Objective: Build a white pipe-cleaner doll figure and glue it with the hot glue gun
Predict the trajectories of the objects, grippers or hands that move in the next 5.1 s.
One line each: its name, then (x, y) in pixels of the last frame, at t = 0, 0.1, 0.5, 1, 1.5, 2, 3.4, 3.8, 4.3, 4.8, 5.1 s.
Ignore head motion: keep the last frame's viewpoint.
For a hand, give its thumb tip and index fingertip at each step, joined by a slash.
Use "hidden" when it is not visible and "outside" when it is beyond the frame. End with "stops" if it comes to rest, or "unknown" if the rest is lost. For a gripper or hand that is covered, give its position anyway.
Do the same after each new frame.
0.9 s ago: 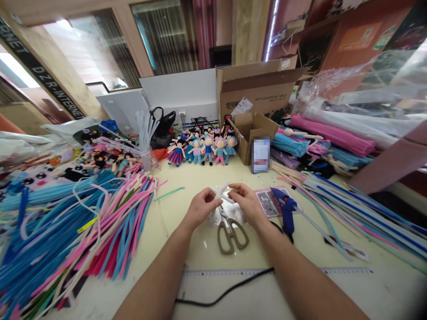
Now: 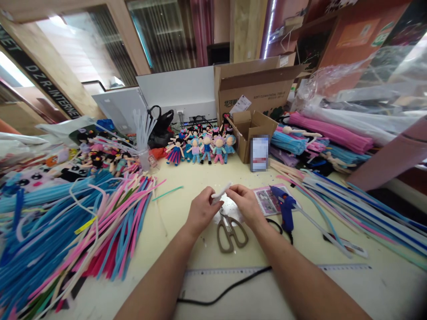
left hand: (220, 202)/(214, 201) (220, 203)/(214, 201) (221, 203)/(216, 201) (222, 203)/(222, 199) (219, 202)/(221, 199) (221, 203)/(223, 197) (217, 196)/(220, 198) stops
right hand: (226, 191)/(227, 193) (227, 191)/(226, 193) (228, 193)/(228, 194) (227, 196)/(225, 194) (228, 196)/(228, 195) (226, 196)/(225, 194) (226, 196)/(225, 195) (227, 195)/(228, 197) (225, 199)/(224, 200) stops

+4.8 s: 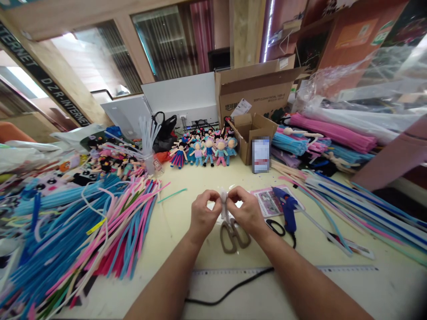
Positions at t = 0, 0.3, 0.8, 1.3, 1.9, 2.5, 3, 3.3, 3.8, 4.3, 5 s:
right hand: (228, 200)/(228, 202) (228, 200)/(227, 201) (233, 198)/(232, 200) (225, 201)/(221, 201) (227, 196)/(225, 199) (231, 196)/(230, 198) (232, 196)/(232, 198) (230, 198)/(226, 192) (230, 200)/(228, 201) (228, 202)/(228, 203) (232, 196)/(229, 196)

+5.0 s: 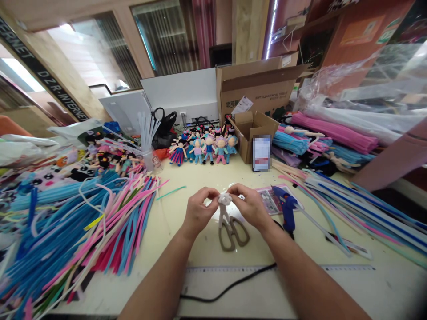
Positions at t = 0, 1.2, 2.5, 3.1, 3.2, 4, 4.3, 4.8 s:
left hand: (215, 198)/(218, 198) (220, 195)/(220, 197) (220, 199)/(222, 199) (219, 198)/(220, 200) (219, 199)/(219, 201) (218, 194)/(218, 194) (222, 198)/(222, 199) (223, 198)/(216, 206)

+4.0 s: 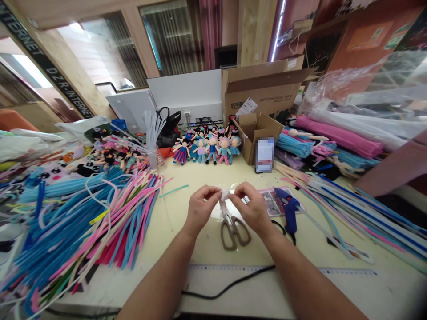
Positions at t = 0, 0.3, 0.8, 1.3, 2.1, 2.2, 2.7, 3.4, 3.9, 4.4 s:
white pipe-cleaner figure: (225, 195) (228, 196) (227, 199) (228, 197) (223, 209) (222, 209) (222, 202) (225, 197) (226, 199) (227, 202)
left hand: (221, 194)/(221, 193) (225, 197)/(225, 198) (226, 197)/(219, 205) (223, 194)/(220, 203) (222, 205)/(224, 203) (222, 203)/(221, 205) (221, 197)/(220, 200) (221, 196)/(222, 199) (223, 199)/(225, 202) (224, 200)/(225, 201)
right hand: (231, 194)/(234, 199) (231, 195)/(232, 193) (232, 197)/(231, 200) (235, 196)/(233, 194) (227, 204)/(226, 205) (228, 204)/(227, 206) (232, 201)/(231, 204) (230, 197)/(230, 200) (233, 197)/(230, 198) (230, 200)/(228, 201)

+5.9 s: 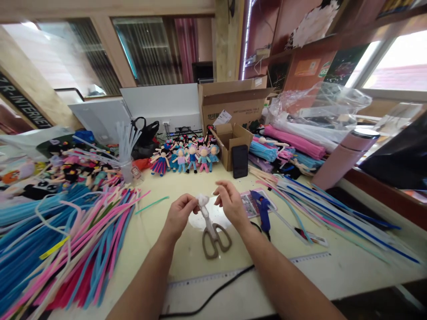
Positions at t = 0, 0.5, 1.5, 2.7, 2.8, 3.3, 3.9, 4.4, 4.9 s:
left hand: (198, 199)/(197, 206) (192, 196)/(192, 202) (200, 201)/(200, 207) (204, 204)/(204, 207) (205, 205)/(206, 208) (206, 205)/(208, 208) (201, 201)/(200, 198) (205, 204)/(201, 206) (199, 203)/(197, 206)
right hand: (219, 186)/(215, 184) (225, 163)/(239, 154) (208, 202)/(207, 203) (210, 200)/(209, 201) (210, 199)/(210, 200) (214, 200)/(213, 204) (212, 200)/(213, 205) (209, 204)/(211, 206) (204, 206)/(205, 209)

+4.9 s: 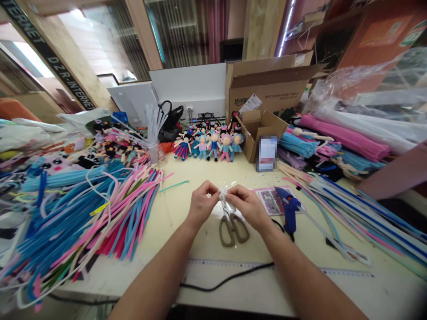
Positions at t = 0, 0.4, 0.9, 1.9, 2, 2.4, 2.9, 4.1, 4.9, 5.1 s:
left hand: (220, 192)/(218, 195) (219, 192)/(218, 194) (219, 193)/(218, 197) (222, 194)/(217, 193) (222, 193)/(217, 193) (223, 193)/(218, 194) (219, 188)/(220, 192) (223, 191)/(223, 193) (226, 198)/(229, 202) (225, 198)/(225, 204)
right hand: (226, 196)/(227, 199) (227, 196)/(229, 200) (228, 196)/(233, 200) (227, 198)/(227, 201) (226, 198)/(228, 203) (227, 199)/(231, 206) (229, 196)/(230, 199) (234, 189)/(230, 191) (231, 199)/(233, 203) (231, 200)/(234, 203)

